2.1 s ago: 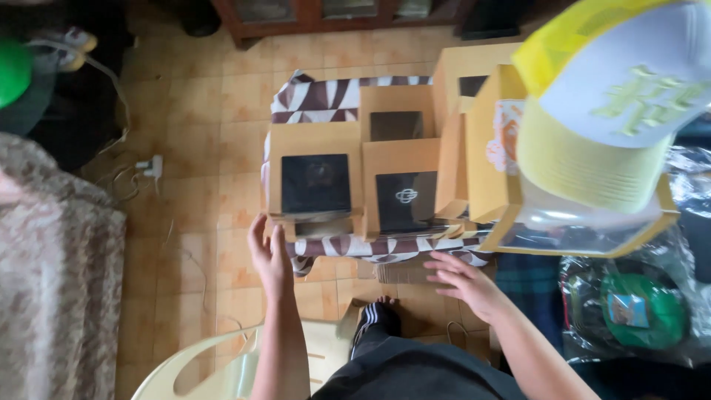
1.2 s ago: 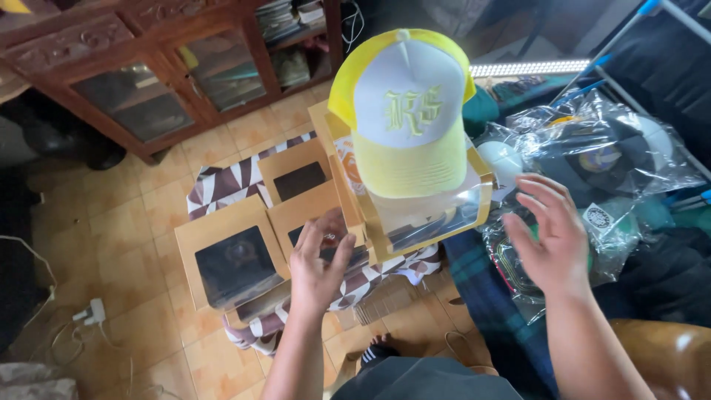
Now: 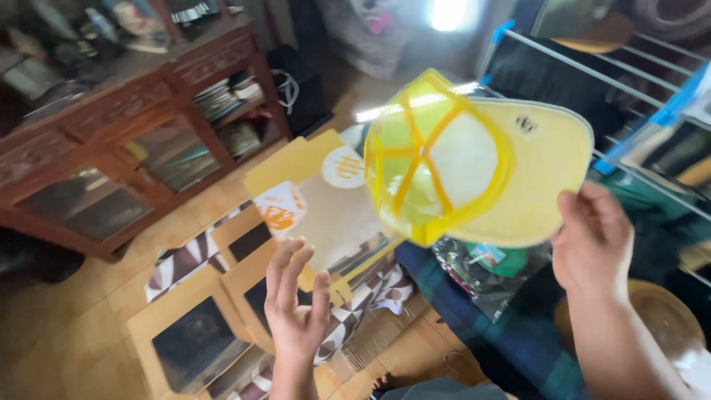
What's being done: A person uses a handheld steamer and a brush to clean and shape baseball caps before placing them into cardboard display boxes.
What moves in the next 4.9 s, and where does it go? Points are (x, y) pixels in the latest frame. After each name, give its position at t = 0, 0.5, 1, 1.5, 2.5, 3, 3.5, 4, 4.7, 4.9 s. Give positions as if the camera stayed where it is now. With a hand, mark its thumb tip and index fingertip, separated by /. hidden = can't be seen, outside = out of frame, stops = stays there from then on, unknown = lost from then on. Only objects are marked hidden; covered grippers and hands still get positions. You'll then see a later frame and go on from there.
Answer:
yellow and white trucker cap: (472, 164) outside (663, 336) (622, 341) (599, 340) (676, 339) (666, 341) (639, 337) (644, 333) (644, 329)
wooden brush: hidden outside outside outside outside outside (684, 398) (671, 381) (693, 326) (685, 326)
left hand: (324, 271)/(315, 251) (557, 353)/(558, 336) (618, 340)/(588, 320) (584, 348)/(569, 321) (578, 353)/(567, 300) (688, 318)/(700, 309) (688, 319)/(696, 312) (657, 282)/(660, 283) (605, 288)/(612, 280) (601, 290)/(608, 282)
right hand: (565, 197)/(570, 190) outside outside outside (640, 392)/(625, 385) outside outside outside/(689, 391) outside/(709, 339) outside

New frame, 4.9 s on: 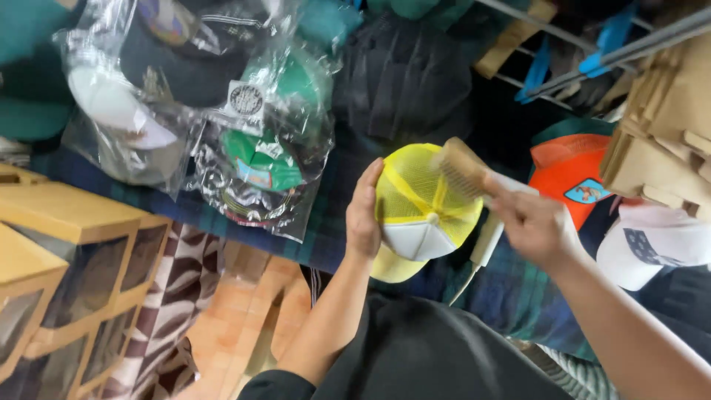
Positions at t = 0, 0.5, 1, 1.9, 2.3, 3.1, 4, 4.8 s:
yellow and white trucker cap: (422, 209) (402, 201) (385, 195) (404, 206) (403, 207) (409, 206) (408, 218) (407, 216)
wooden brush: (471, 173) (404, 199) (291, 182) (377, 118) (388, 147) (330, 194) (339, 199) (355, 245)
left hand: (368, 184)/(382, 160) (342, 189)/(366, 167) (328, 190)/(325, 174) (358, 144)/(377, 119) (368, 157)/(377, 127) (337, 219)/(338, 192) (343, 214)/(332, 187) (359, 263)/(351, 239)
right hand: (491, 206)/(490, 203) (459, 197)/(419, 186) (338, 229)/(331, 199) (453, 200)/(464, 170) (454, 199)/(462, 169) (460, 198)/(461, 171) (409, 160)/(406, 146) (408, 159)/(407, 145)

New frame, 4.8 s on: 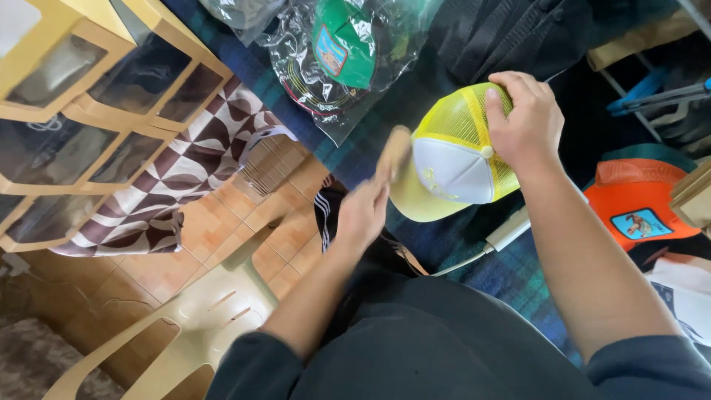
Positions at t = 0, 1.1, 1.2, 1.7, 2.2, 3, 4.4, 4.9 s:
wooden brush: (390, 164) (452, 230) (430, 223) (374, 154) (421, 222) (410, 177) (494, 215) (348, 166)
left hand: (383, 188)/(385, 164) (420, 249)/(453, 235) (409, 231)/(400, 241) (369, 187)/(369, 160) (409, 247)/(419, 230) (420, 195)/(403, 168) (477, 228)/(504, 218) (352, 202)/(354, 179)

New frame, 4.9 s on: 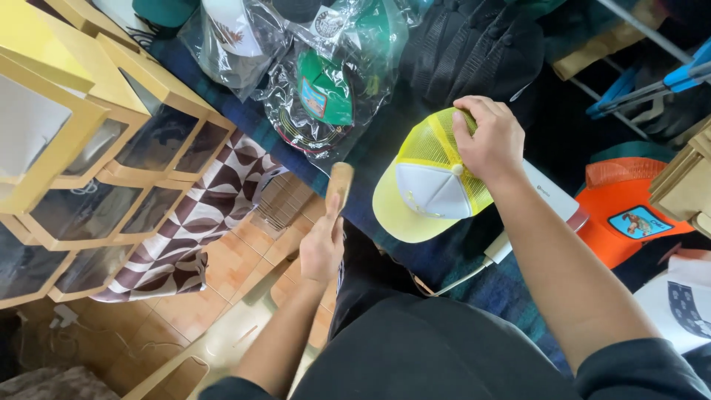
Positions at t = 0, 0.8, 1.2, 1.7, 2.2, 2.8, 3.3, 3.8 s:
yellow and white trucker cap: (433, 177) (434, 179) (437, 181) (463, 180) (447, 166) (434, 181) (427, 176) (441, 179)
wooden brush: (337, 194) (387, 242) (378, 154) (382, 176) (515, 208) (540, 177) (498, 111) (398, 133)
left hand: (343, 227)/(343, 206) (384, 266)/(381, 230) (382, 174)/(377, 146) (381, 213)/(376, 177) (474, 222)/(514, 206) (506, 184)/(504, 181) (470, 113)/(486, 92) (388, 140)/(400, 124)
right hand: (454, 113)/(455, 108) (455, 116)/(456, 109) (481, 115)/(474, 110) (511, 277)/(509, 266) (440, 216)/(442, 216) (442, 220)/(437, 216) (467, 206)/(464, 204) (492, 108)/(489, 111)

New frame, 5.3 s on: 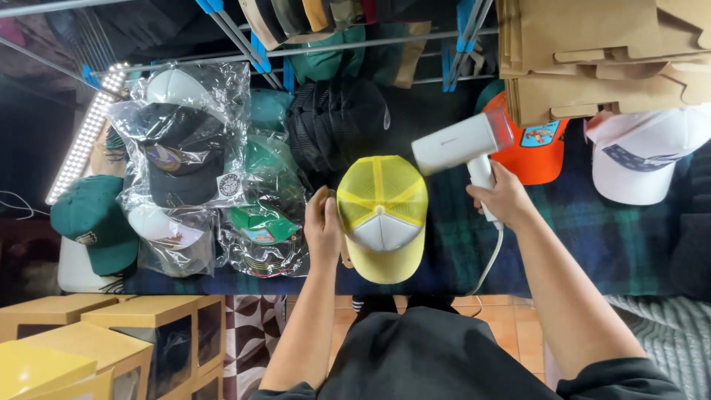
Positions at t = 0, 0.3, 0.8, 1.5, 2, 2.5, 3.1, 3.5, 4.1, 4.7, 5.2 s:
yellow and white trucker cap: (382, 218) (388, 219) (383, 223) (362, 227) (342, 235) (364, 225) (385, 223) (395, 222) (400, 226) (390, 233) (382, 242)
white handheld steamer: (464, 148) (437, 141) (386, 138) (296, 166) (282, 207) (326, 137) (441, 134) (462, 164) (473, 207) (465, 247) (460, 257)
left hand: (331, 200)/(326, 188) (373, 195)/(346, 168) (332, 198)/(338, 179) (283, 209)/(307, 184) (259, 198)/(288, 180) (296, 155)/(329, 147) (408, 116)/(397, 147) (453, 134)/(416, 158) (470, 160)/(440, 185) (469, 209)/(432, 210) (455, 212)/(435, 215)
right hand: (470, 190)/(478, 168) (458, 174)/(466, 145) (418, 165)/(413, 129) (320, 176)/(317, 156) (299, 202)/(295, 189) (347, 148)/(352, 117) (461, 171)/(468, 143) (476, 200)/(477, 183) (479, 241)/(484, 222) (445, 281)/(459, 271) (433, 290)/(458, 281)

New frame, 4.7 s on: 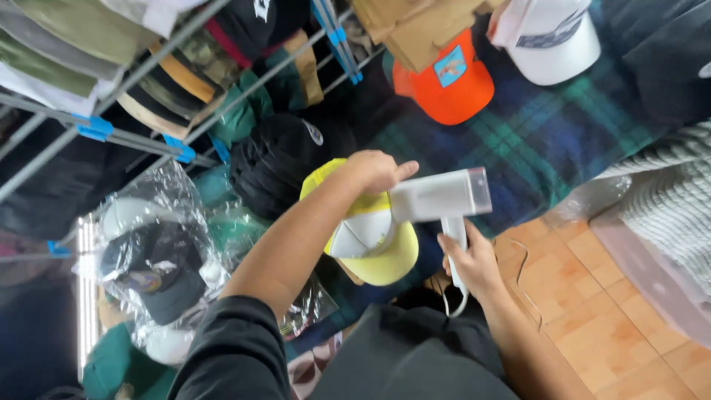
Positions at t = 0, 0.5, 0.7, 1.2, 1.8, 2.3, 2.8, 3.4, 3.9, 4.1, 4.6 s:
yellow and white trucker cap: (367, 226) (359, 236) (359, 233) (340, 234) (346, 234) (337, 248) (351, 269) (376, 245) (363, 247) (361, 250) (349, 247)
white handheld steamer: (442, 199) (436, 210) (425, 171) (328, 148) (252, 212) (259, 283) (301, 317) (339, 329) (296, 268) (287, 247) (342, 182)
left hand: (417, 163)/(394, 184) (399, 172)/(394, 187) (369, 158)/(376, 170) (285, 168)/(317, 167) (269, 230)/(294, 209) (272, 284)/(275, 248) (289, 328)/(300, 294) (354, 317)/(336, 293) (318, 291)/(317, 255) (315, 287)/(309, 252) (318, 259)/(306, 248)
right hand: (440, 239)/(452, 224) (429, 253)/(450, 232) (426, 222)/(446, 195) (357, 182)/(357, 140) (285, 202)/(263, 181) (264, 259)/(264, 249) (302, 290)/(299, 285) (345, 291)/(333, 294) (333, 236)/(294, 237) (330, 219)/(287, 218) (390, 177)/(379, 157)

